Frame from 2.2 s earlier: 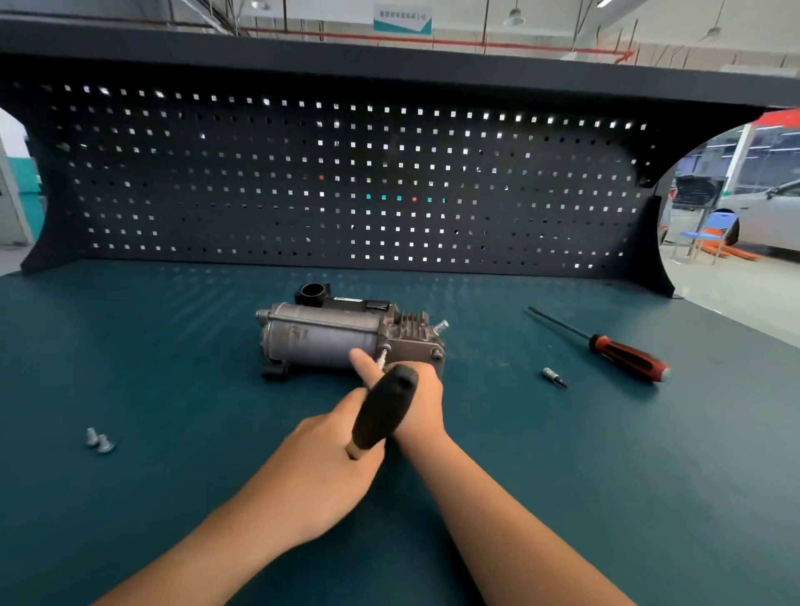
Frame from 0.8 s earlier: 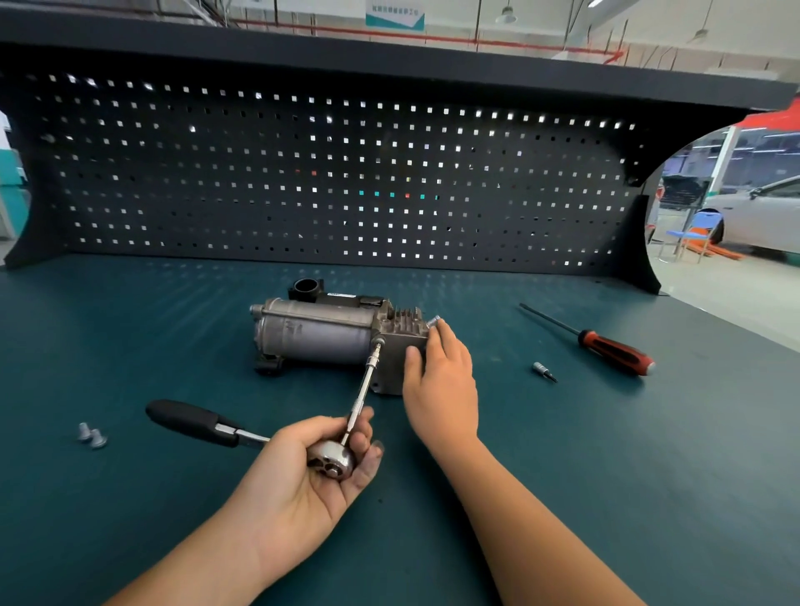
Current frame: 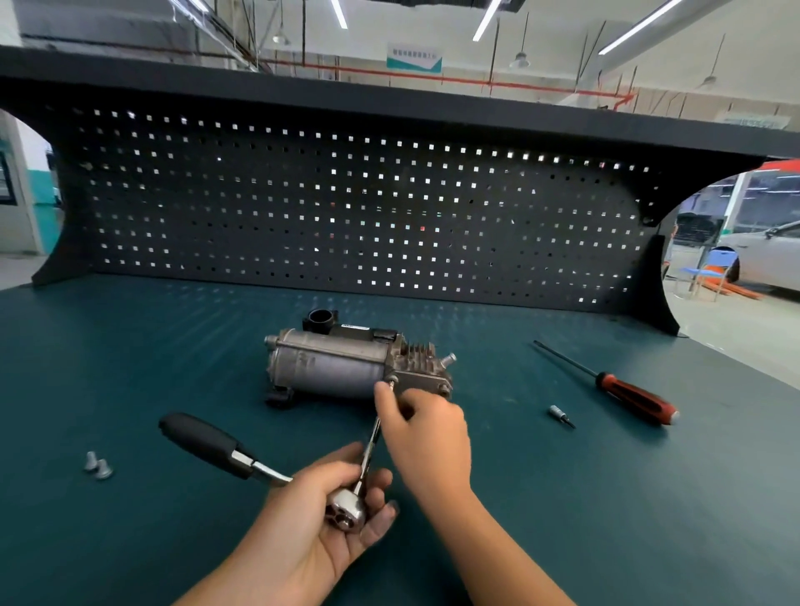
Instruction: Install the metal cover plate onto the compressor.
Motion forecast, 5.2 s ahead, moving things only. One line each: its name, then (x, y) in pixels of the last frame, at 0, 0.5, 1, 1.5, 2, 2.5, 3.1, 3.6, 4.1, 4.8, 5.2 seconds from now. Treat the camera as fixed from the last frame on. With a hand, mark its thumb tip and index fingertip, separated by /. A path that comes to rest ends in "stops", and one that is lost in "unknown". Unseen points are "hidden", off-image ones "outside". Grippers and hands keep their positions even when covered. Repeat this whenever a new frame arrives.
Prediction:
ratchet wrench with black handle: (275, 476) (293, 467) (318, 441) (345, 438) (424, 491) (277, 448) (332, 424) (399, 458) (306, 427) (327, 432) (283, 438)
right hand: (379, 380)/(407, 431) (371, 386)/(404, 428) (375, 382)/(401, 424) (377, 380)/(383, 421) (365, 377)/(377, 427) (380, 379)/(369, 417) (378, 373)/(375, 426) (378, 384)/(390, 418) (379, 379)/(366, 420) (375, 384)/(367, 426) (382, 376)/(361, 415)

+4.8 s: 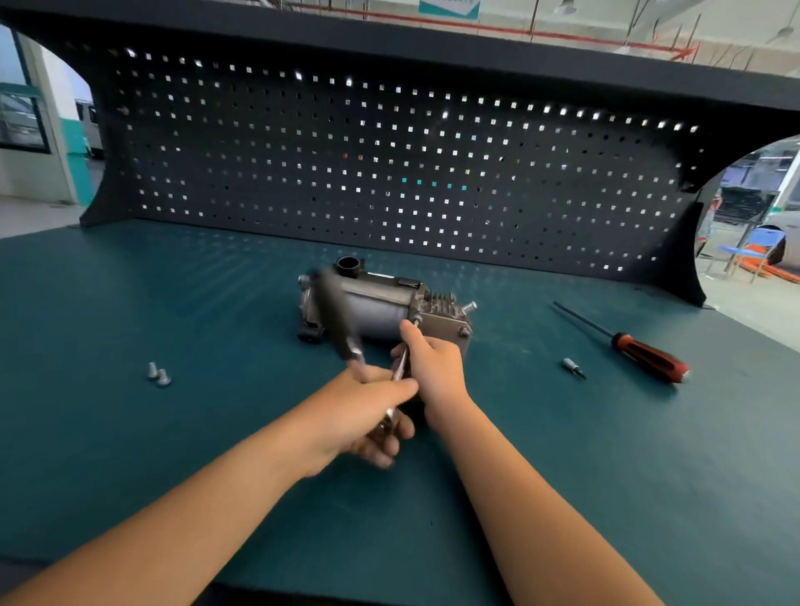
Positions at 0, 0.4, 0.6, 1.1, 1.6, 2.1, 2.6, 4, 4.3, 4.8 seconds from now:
ratchet wrench with black handle: (356, 359) (319, 359) (419, 384) (425, 386) (312, 390) (440, 384) (388, 374) (354, 372) (356, 369) (362, 360)
left hand: (414, 381)/(419, 395) (418, 363)/(425, 366) (420, 395)/(416, 405) (425, 390)/(416, 391) (410, 370)/(426, 377) (429, 383)/(425, 356) (429, 381)/(441, 364) (421, 395)/(446, 369) (424, 387)/(444, 359) (432, 379)/(444, 352)
right hand: (400, 323)/(391, 358) (407, 316)/(387, 348) (403, 325)/(394, 354) (396, 325)/(395, 355) (405, 319)/(388, 345) (411, 330)/(380, 348) (406, 326)/(398, 345) (465, 333)/(462, 332) stops

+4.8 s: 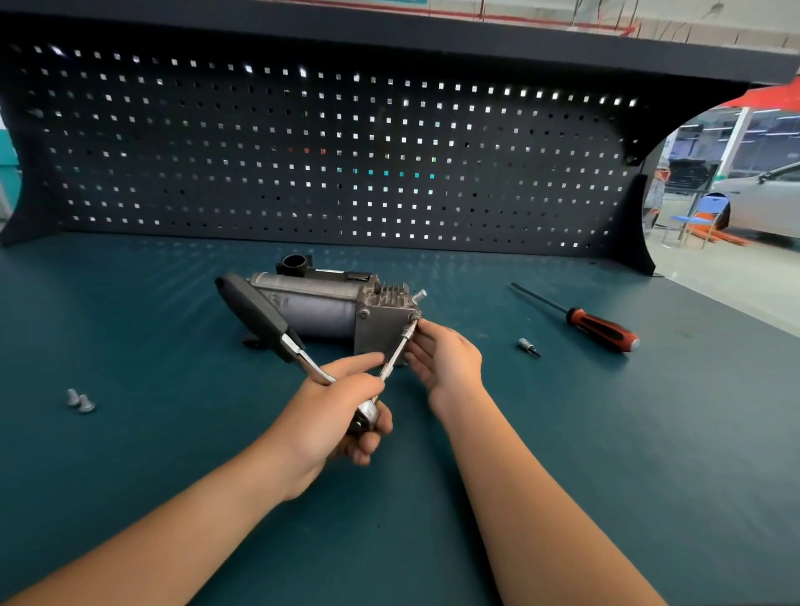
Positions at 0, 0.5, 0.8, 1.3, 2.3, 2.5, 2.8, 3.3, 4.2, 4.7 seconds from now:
ratchet wrench with black handle: (306, 362) (303, 358) (337, 353) (293, 357) (394, 425) (261, 364) (258, 401) (352, 354) (320, 356) (387, 469)
left hand: (378, 375)/(390, 345) (389, 348)/(415, 331) (401, 363)/(433, 351) (373, 367)/(401, 363) (373, 400)/(378, 382) (354, 403)/(371, 381) (366, 386)/(382, 365) (361, 395)/(414, 371) (372, 392)/(385, 362) (359, 394)/(397, 329)
right hand: (413, 324)/(415, 325) (409, 321)/(392, 331) (401, 317)/(388, 348) (423, 336)/(407, 313) (415, 345)/(398, 316) (408, 341)/(400, 313) (405, 339)/(405, 317) (405, 336)/(405, 316) (408, 326)/(403, 315) (398, 328)/(407, 310)

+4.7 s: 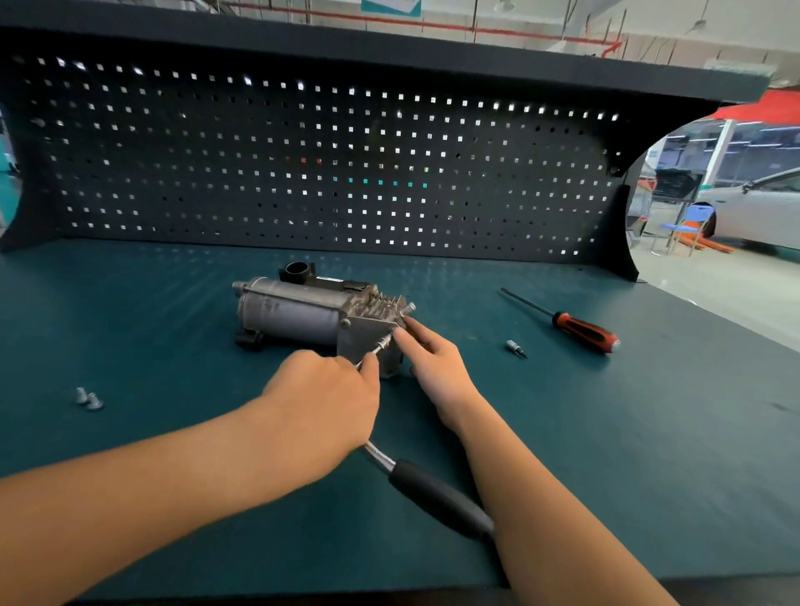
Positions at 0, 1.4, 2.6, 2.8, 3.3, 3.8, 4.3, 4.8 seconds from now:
ratchet wrench with black handle: (381, 460) (356, 396) (333, 435) (272, 371) (225, 348) (337, 402) (329, 361) (229, 350)
gray metal compressor: (322, 317) (320, 312) (316, 300) stops
left hand: (355, 390)/(391, 330) (341, 363)/(384, 333) (312, 385)/(350, 322) (299, 381)/(330, 354) (314, 365)/(332, 353) (311, 366)/(336, 329) (346, 350)/(332, 379) (295, 317)/(343, 366)
right hand: (392, 330)/(400, 313) (377, 345)/(382, 336) (357, 330)/(370, 326) (355, 330)/(366, 329) (356, 331)/(371, 326) (358, 332)/(371, 326) (344, 315)/(348, 349) (343, 317)/(344, 341)

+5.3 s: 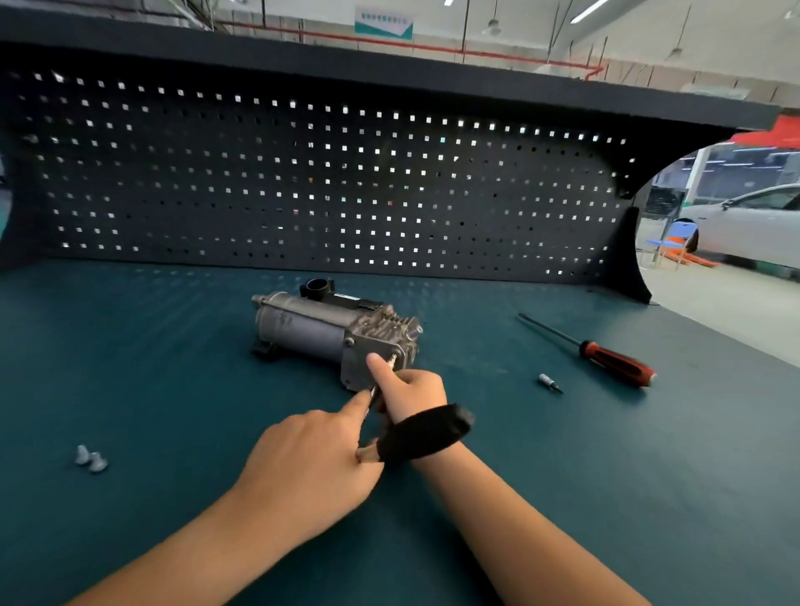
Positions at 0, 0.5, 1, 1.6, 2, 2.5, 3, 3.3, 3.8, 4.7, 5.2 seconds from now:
ratchet wrench with black handle: (378, 451) (281, 386) (255, 372) (396, 459) (268, 376) (261, 374) (379, 448) (266, 380) (252, 384) (256, 382) (262, 387)
left hand: (380, 427)/(385, 363) (304, 313)/(308, 355) (223, 314)/(239, 332) (427, 473)/(446, 406) (257, 328)/(280, 343) (291, 346)/(284, 319) (387, 444)/(439, 404) (285, 345)/(287, 320) (271, 353)/(262, 338) (271, 341)/(271, 322) (291, 359)/(276, 319)
right hand: (364, 354)/(372, 392) (371, 357)/(372, 384) (375, 350)/(353, 371) (373, 354)/(370, 402) (374, 351)/(366, 374) (375, 354)/(356, 374) (370, 355)/(370, 383) (372, 356)/(366, 371) (372, 356)/(363, 379) (374, 352)/(360, 374) (376, 353)/(356, 377)

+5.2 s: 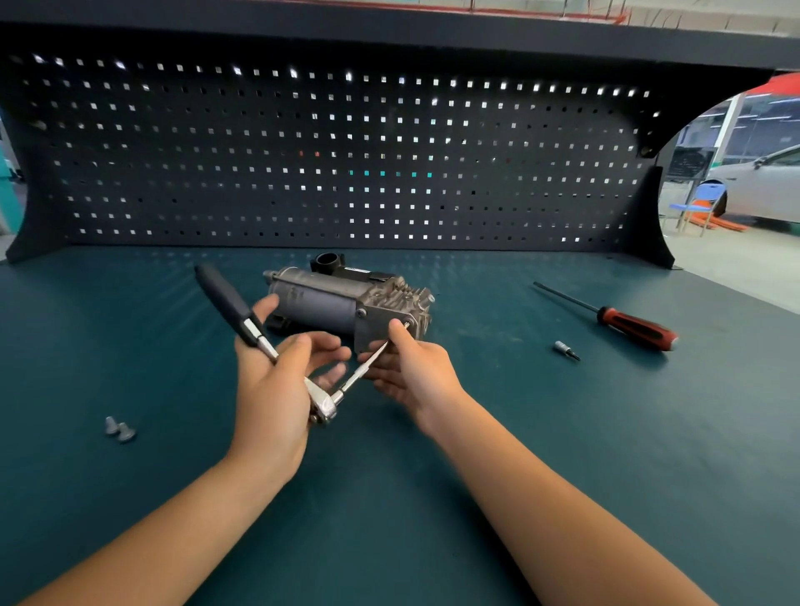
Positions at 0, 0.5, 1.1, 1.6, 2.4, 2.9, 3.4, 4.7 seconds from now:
ratchet wrench with black handle: (275, 357) (399, 418) (275, 386) (280, 380) (287, 370) (362, 353) (372, 377) (368, 370)
left hand: (302, 329)/(284, 289) (401, 408)/(453, 395) (293, 363)/(297, 349) unknown

